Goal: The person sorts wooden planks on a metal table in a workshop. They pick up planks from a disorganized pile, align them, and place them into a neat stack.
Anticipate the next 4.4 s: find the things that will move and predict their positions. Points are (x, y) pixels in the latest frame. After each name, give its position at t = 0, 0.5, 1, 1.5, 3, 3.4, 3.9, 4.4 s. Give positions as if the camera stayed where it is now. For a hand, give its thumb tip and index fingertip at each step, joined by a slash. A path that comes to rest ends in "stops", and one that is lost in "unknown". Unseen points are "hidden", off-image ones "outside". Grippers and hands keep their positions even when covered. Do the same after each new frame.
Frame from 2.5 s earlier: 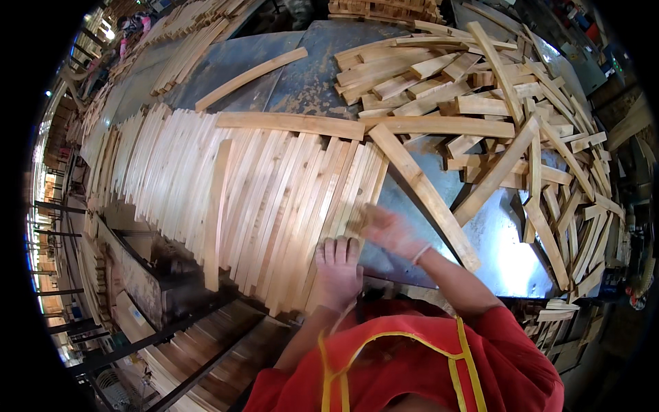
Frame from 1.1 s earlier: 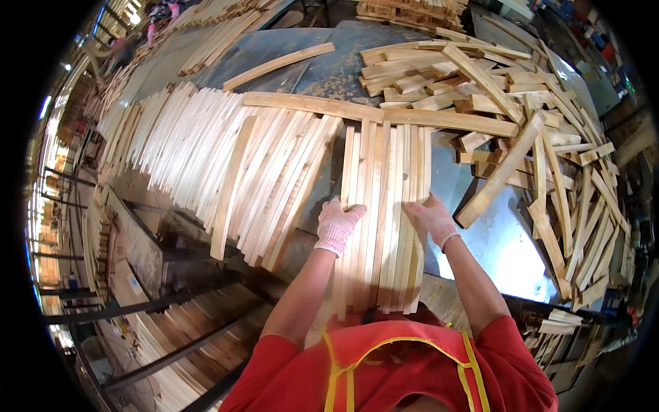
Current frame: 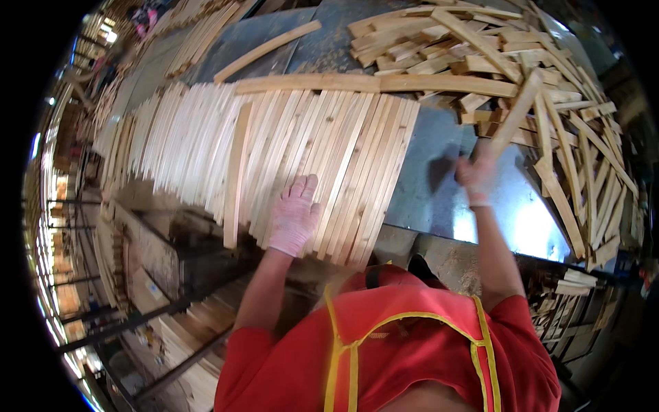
broad tan wooden plank: (510, 126) (453, 181) (390, 187) (395, 188) hidden hidden hidden hidden
long tan wooden plank: (448, 83) (448, 83) (448, 83) (448, 83) (448, 83) (443, 99) (449, 145) (395, 168)
golden wooden plank: hidden hidden hidden (442, 136) (406, 174) (395, 164) hidden hidden
yellowish wooden plank: hidden hidden hidden hidden (524, 103) (524, 103) (524, 103) (520, 177)
left hand: (312, 206)/(310, 179) (326, 270)/(327, 273) (358, 269)/(355, 258) (298, 235)/(308, 233) (356, 210)/(329, 180) (390, 210)/(386, 176) (379, 203)/(379, 176) (389, 202)/(382, 169)
right hand: (460, 157)/(474, 145) (440, 204)/(447, 187) (404, 171)/(382, 145) (435, 146)/(440, 135) (415, 181)/(421, 170) (458, 117)/(461, 99) (456, 181)/(465, 165) (468, 194)/(466, 175)

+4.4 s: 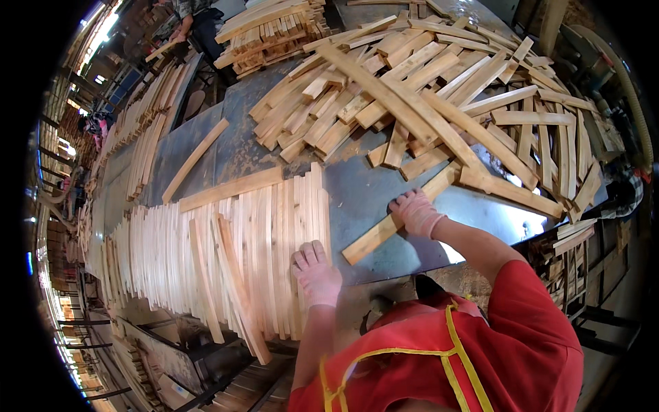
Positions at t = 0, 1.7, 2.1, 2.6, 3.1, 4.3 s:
pale wooden plank: hidden (295, 250) (233, 287) hidden hidden hidden
light wooden plank: hidden (407, 131) (404, 138) (334, 255) (337, 255) hidden
flat tan wooden plank: (512, 193) (512, 193) (512, 193) (512, 193) (479, 215) hidden
left hand: (332, 268)/(312, 243) (302, 279)/(288, 269) (250, 301)/(222, 297) (291, 293)/(256, 280) (407, 284)/(387, 253) (345, 257)/(325, 235)
right hand: (404, 226)/(393, 209) (405, 179)/(398, 154) (418, 163)/(417, 133) (340, 268)/(344, 256) (457, 220)/(455, 198) (511, 225)/(512, 200)

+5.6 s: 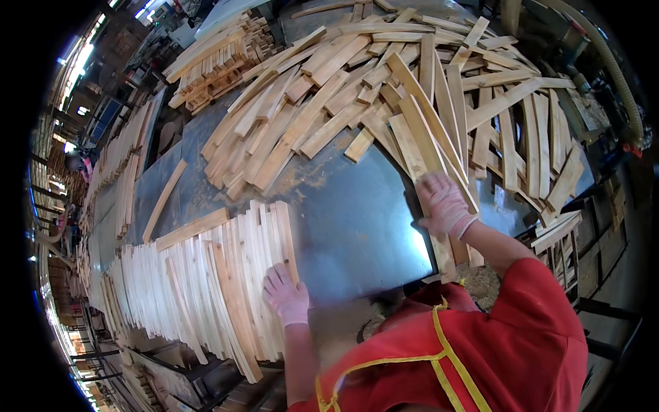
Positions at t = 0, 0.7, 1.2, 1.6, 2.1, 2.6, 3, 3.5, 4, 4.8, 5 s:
pair of pale wooden planks: (427, 185) (380, 210) (334, 243) (300, 265) (301, 266) (301, 266) (301, 266) hidden hidden hidden hidden
yellowish wooden plank: (432, 118) (432, 118) (415, 125) (375, 215) (310, 275) (324, 258) (321, 257) hidden hidden hidden hidden
knotty wooden plank: hidden hidden (412, 197) (412, 197) (418, 203) (346, 244) (335, 239) (327, 248) (327, 258) hidden hidden
pair of tan wooden planks: hidden hidden hidden hidden hidden (447, 173) (437, 158) (446, 182) (367, 238) (329, 234) (337, 236)
light wooden plank: hidden hidden hidden hidden hidden hidden hidden hidden hidden (375, 130) (385, 164)
left hand: (299, 284)/(277, 265) (380, 272)/(352, 251) (353, 274)/(329, 267) (315, 292)/(290, 280) (325, 297)/(304, 279) (354, 278)/(324, 262) (359, 282)/(339, 259) (342, 301)/(338, 282) (351, 310)/(333, 283) (353, 298)/(321, 283) (370, 291)/(335, 279)
right hand: (420, 218)/(424, 186) (389, 259)/(398, 240) (416, 137)/(425, 127) (379, 230)/(383, 219) (398, 199)/(414, 182) (346, 245)/(344, 233) (433, 165)/(436, 134) (441, 190)/(455, 162) (365, 278)/(372, 243) (368, 141)/(353, 131) (374, 174)/(369, 156)

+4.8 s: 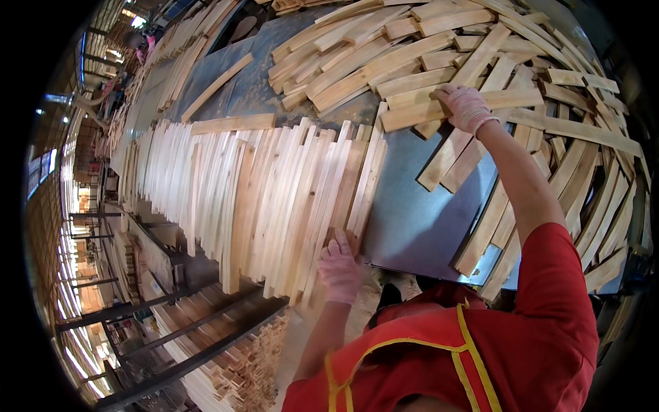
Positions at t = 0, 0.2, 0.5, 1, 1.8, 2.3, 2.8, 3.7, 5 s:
pair of tan wooden planks: (368, 185) (374, 191) (387, 215) (356, 204) hidden hidden hidden hidden hidden
light wooden plank: (461, 106) (456, 145) (401, 221) (372, 208) (353, 217) (353, 217) hidden hidden hidden
bunch of three wooden planks: (474, 118) (474, 118) (474, 118) (474, 118) (474, 130) (442, 214) (381, 211) (379, 223) hidden
tan wooden plank: hidden hidden (498, 197) (498, 197) (498, 197) (498, 197) (498, 197) (466, 223) hidden
brownish wooden plank: hidden hidden hidden hidden (566, 171) (566, 171) (566, 171) (535, 212) (500, 209)
left hand: (360, 258)/(337, 229) (379, 260)/(352, 233) (386, 271)/(370, 243) (362, 271)/(342, 242) (454, 148)/(443, 146) (418, 289)/(404, 258) (384, 270)/(372, 241) (427, 309)/(432, 270) (470, 264)/(466, 227)
right hand: (449, 113)/(438, 95) (441, 149)/(443, 129) (389, 220)/(411, 201) (364, 233)/(381, 211) (486, 145)/(475, 144) (426, 237)/(433, 223) (442, 211)/(451, 196) (518, 232)/(548, 207) (553, 238)/(567, 225)

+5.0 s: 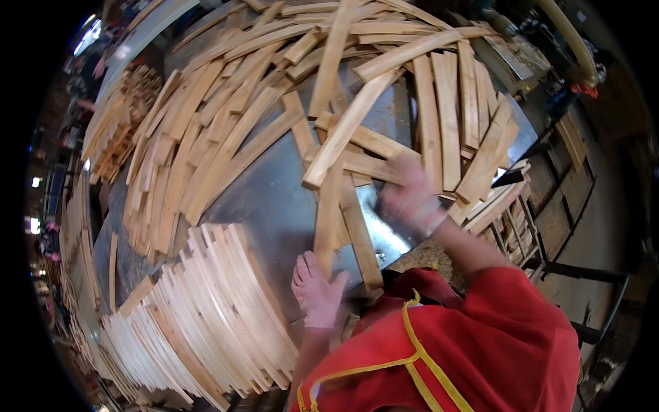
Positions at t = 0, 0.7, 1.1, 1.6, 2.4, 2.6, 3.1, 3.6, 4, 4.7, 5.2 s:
brownish wooden plank: (328, 211) (272, 273) (270, 266) hidden hidden hidden hidden hidden hidden hidden hidden
pale wooden plank: hidden (397, 209) (280, 273) (280, 273) hidden hidden hidden hidden hidden hidden hidden
light wooden plank: hidden hidden (378, 181) (357, 185) (278, 259) (287, 277) hidden hidden hidden hidden hidden
long pale wooden plank: hidden (300, 133) (300, 133) (300, 133) (294, 131) (265, 134) (302, 258) (275, 262) (229, 274) hidden hidden
golden wooden plank: hidden (270, 240) (270, 240) (270, 240) (270, 240) (270, 240) (270, 240) (270, 240) (270, 240) (270, 240) (301, 213)
left hand: (341, 273)/(309, 252) (308, 325)/(287, 311) (307, 315)/(279, 304) (312, 314)/(285, 301) (310, 302)/(287, 288) (308, 330)/(283, 322) (329, 345)/(303, 337) (323, 308)/(291, 302) (261, 291)/(247, 292) (282, 284)/(267, 289) (262, 322)/(232, 323)
right hand: (395, 189)/(400, 165) (389, 219)/(412, 182) (292, 293)/(284, 259) (342, 185)/(332, 149) (291, 138)/(278, 130) (274, 136)/(260, 125) (286, 235)/(292, 217) (253, 220)/(251, 205) (248, 198)/(239, 184) (240, 233)/(231, 213) (297, 196)/(297, 165)

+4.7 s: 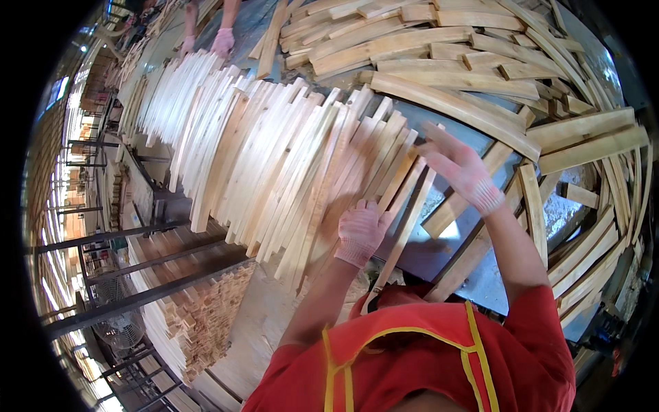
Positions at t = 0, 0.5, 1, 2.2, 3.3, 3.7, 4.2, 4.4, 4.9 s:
golden wooden plank: (458, 198) (464, 193) (445, 249) hidden hidden hidden hidden hidden hidden
broad tan wooden plank: (458, 109) (458, 109) (458, 109) (455, 121) (387, 235) (393, 224) (361, 179) (315, 156) (263, 117)
pale wooden plank: hidden hidden hidden hidden (290, 144) (290, 171) (290, 171) (290, 171) hidden
left hand: (389, 215)/(370, 201) (333, 215)/(307, 187) (294, 216)/(271, 186) (371, 255)/(372, 231) (259, 225)/(251, 208) (241, 193)/(223, 180) (358, 220)/(361, 199) (323, 200)/(326, 186) (265, 169)/(257, 142)
right hand: (430, 154)/(432, 127) (468, 176)/(495, 160) (449, 228)/(468, 205) (494, 160)/(492, 122) (385, 248)/(395, 232) (395, 224)/(422, 205) (371, 209)/(379, 217) (312, 186)/(327, 193) (281, 122)/(302, 116)

